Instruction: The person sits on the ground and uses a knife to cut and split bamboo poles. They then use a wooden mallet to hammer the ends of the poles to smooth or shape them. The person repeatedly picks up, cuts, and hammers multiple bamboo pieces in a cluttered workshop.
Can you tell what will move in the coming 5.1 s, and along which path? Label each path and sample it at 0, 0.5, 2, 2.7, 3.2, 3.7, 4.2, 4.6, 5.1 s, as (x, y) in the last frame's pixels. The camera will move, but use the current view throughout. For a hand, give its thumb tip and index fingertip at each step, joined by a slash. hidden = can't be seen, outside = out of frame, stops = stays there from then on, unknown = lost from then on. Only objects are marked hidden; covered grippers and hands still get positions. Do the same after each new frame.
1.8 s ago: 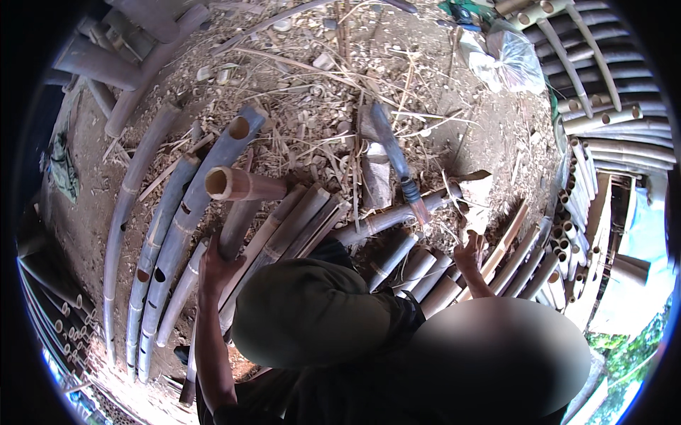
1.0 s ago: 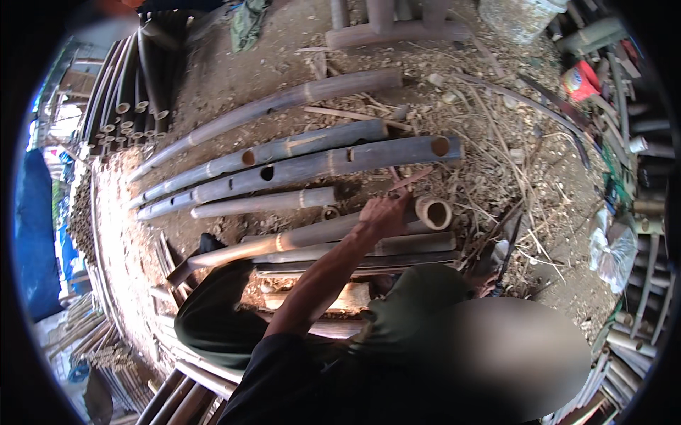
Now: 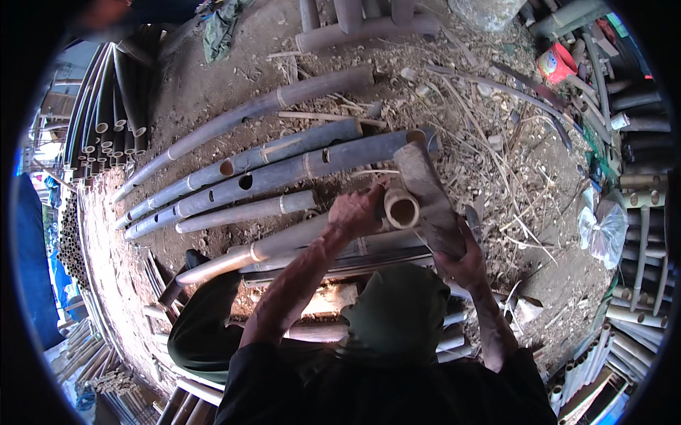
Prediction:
bamboo pole with two short crosspieces: (285, 242) (287, 238) (280, 238) (275, 238) (280, 240) (279, 240) (262, 238) (156, 178) (79, 271)
short dark bamboo piece: (431, 200) (467, 199) (460, 207) (454, 203) (420, 215) (416, 216) (424, 215) (412, 203) (453, 238)
left hand: (379, 219)/(383, 183) (387, 209)/(382, 190) (372, 208)/(369, 189) (362, 211)/(358, 188) (361, 202)/(362, 183) (354, 211)/(358, 188) (345, 209)/(349, 189) (186, 133)/(171, 112) unknown
right hand: (438, 255)/(459, 215) (446, 258)/(464, 226) (386, 216)/(396, 191) (460, 224)/(472, 210) (439, 229)/(447, 207) (432, 257)/(442, 220) (430, 253)/(445, 219) (424, 248)/(438, 220) (444, 244)/(450, 217)

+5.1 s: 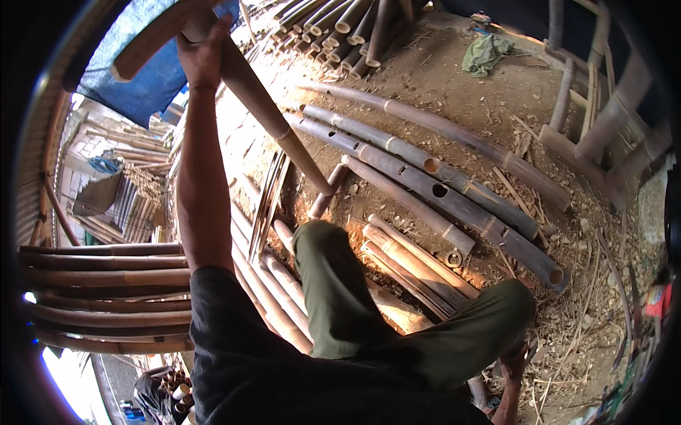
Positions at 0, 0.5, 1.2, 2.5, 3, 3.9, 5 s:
bamboo pole with two short crosspieces: (266, 112) (214, 105) (187, 96) (218, 110) (263, 126) (298, 75) (346, 117)
short dark bamboo piece: (511, 356) (577, 231) (184, 7) (269, 14) (408, 360) hidden hidden
left hand: (226, 22)/(201, 19) (163, 60)/(168, 49) (150, 77)/(151, 74) (214, 95)/(203, 98) (247, 94)/(237, 94) (301, 82)/(301, 69) (354, 129)/(364, 120)
right hand: (498, 355)/(518, 342) (575, 294)/(602, 275) (186, 12)/(161, 1) (284, 55)/(279, 2) (403, 355)/(405, 370) (506, 151)/(538, 124) (429, 144)/(446, 132)

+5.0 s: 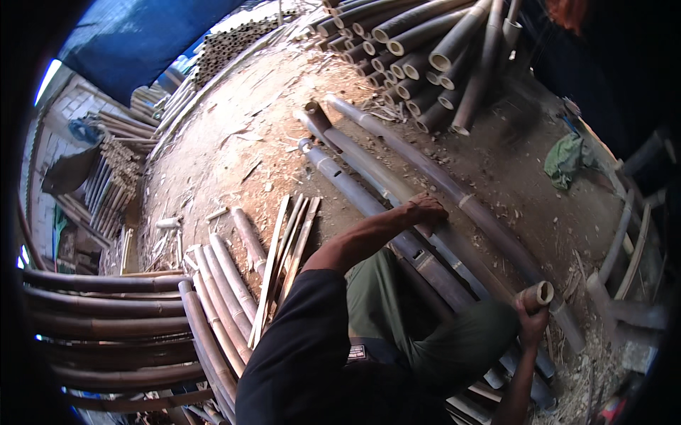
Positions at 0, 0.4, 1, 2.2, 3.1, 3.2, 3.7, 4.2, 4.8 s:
bamboo pole with two short crosspieces: (420, 212) (447, 249) (430, 268) (428, 221) (444, 222) (440, 219) (453, 216) (450, 218) (438, 218)
frayed wooden club mallet: outside outside outside outside outside outside outside outside (479, 407)
left hand: (425, 229)/(437, 218) (442, 261)/(451, 250) (438, 291)/(448, 281) (443, 231)/(451, 222) (429, 219)/(445, 208) (427, 217)/(442, 206) (433, 209)/(448, 197) (429, 210)/(445, 197) (433, 222)/(445, 210)
right hand: (520, 300)/(539, 287) (556, 282)/(566, 277) (546, 307)/(556, 302) (526, 306)/(541, 292) (509, 328)/(525, 317) (518, 332)/(532, 328) outside (451, 399)/(459, 409) (460, 404)/(488, 415)

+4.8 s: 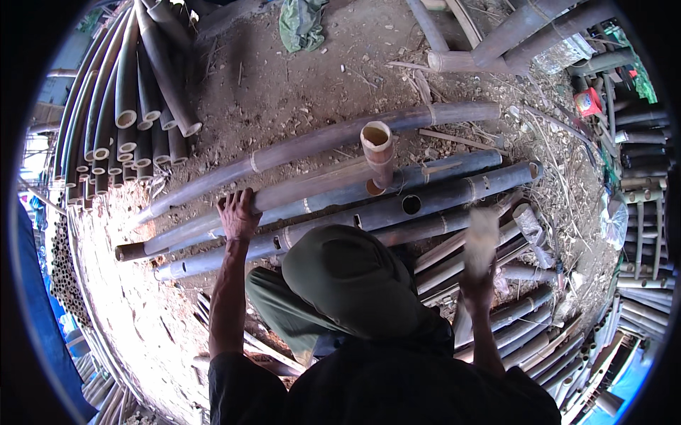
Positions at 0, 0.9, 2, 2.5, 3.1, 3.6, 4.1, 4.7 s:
frayed wooden club mallet: (477, 266) (425, 225) (465, 217) (492, 218) (493, 167) (405, 160) (483, 181) (478, 119)
right hand: (461, 278)/(495, 256) (418, 232)/(437, 192) (419, 216)/(428, 188) (497, 172)/(524, 165) (461, 215)/(503, 167) (433, 210)/(451, 145) (485, 192)/(487, 166) (490, 160)/(507, 116)

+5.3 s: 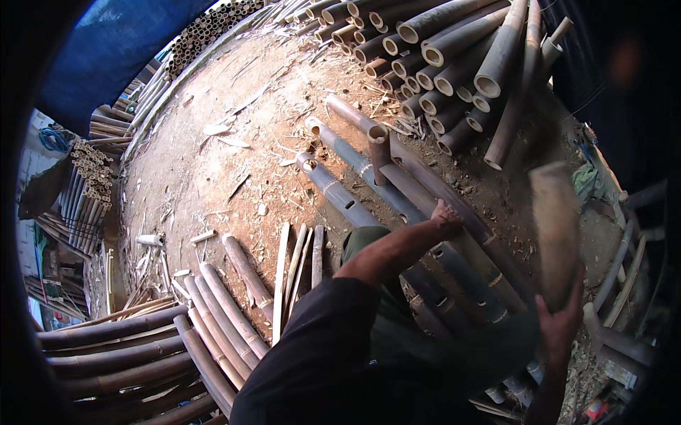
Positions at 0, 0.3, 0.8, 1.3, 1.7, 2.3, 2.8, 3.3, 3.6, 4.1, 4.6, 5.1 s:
bamboo pole with two short crosspieces: (452, 225) (464, 223) (456, 222) (453, 231) (448, 228) (415, 256) (436, 229) (444, 229) (435, 238) (412, 255) (431, 229) (432, 233)
frayed wooden club mallet: (557, 244) (311, 156) (371, 123) (425, 105) (404, 129) (484, 245) (360, 129) (388, 137) (447, 146) (481, 310) (438, 135) (420, 100)
left hand: (451, 233)/(453, 227) (461, 231)/(465, 220) (467, 229)/(473, 219) (467, 237)/(475, 225) (465, 231)/(473, 216) (423, 262)/(430, 252) (454, 225)/(463, 211) (456, 224)/(463, 210) (441, 242)/(448, 236) (416, 260)/(427, 250) (440, 237)/(446, 230) (445, 241)/(453, 232)
right hand: (542, 302)/(580, 263) (371, 196)/(338, 156) (394, 155)/(377, 122) (420, 140)/(444, 99) (416, 158)/(432, 118) (465, 278)/(498, 248) (412, 192)/(397, 133) (411, 169)/(392, 126) (451, 180)/(473, 135) (471, 342)/(471, 321) (422, 192)/(470, 144) (398, 153)/(439, 111)

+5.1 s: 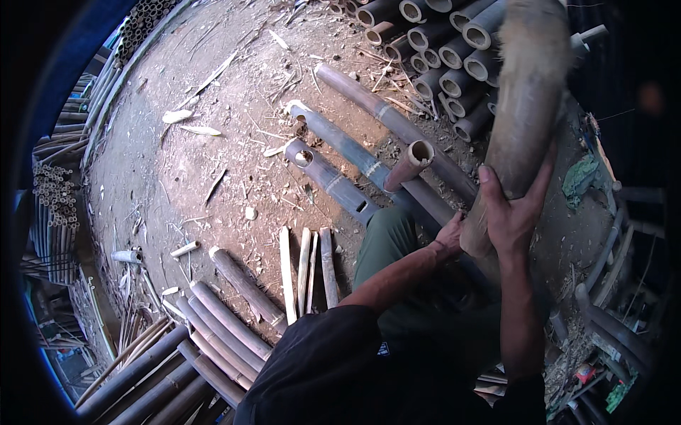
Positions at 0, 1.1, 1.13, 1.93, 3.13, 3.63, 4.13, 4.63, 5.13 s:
bamboo pole with two short crosspieces: (458, 228) (498, 280) (500, 285) (513, 274) (510, 271) (513, 281) (512, 282) (509, 279) (502, 277)
frayed wooden club mallet: (519, 127) (556, 386) (556, 388) (569, 344) (548, 341) (578, 348) (578, 342) (595, 339) (559, 369)
left hand: (472, 239)/(478, 229) (503, 300)/(511, 285) (506, 304)/(513, 289) (511, 290)/(519, 274) (507, 287)/(514, 271) (514, 300)/(524, 285) (517, 297)/(524, 284) (519, 293)/(522, 285) (518, 302)/(523, 292)
right hand: (474, 181)/(530, 140) (546, 390)/(560, 393) (546, 392)/(562, 395) (551, 353)/(570, 353) (530, 355)/(551, 351) (563, 365)/(585, 361) (565, 360)/(585, 349) (573, 362)/(595, 354) (537, 381)/(556, 381)

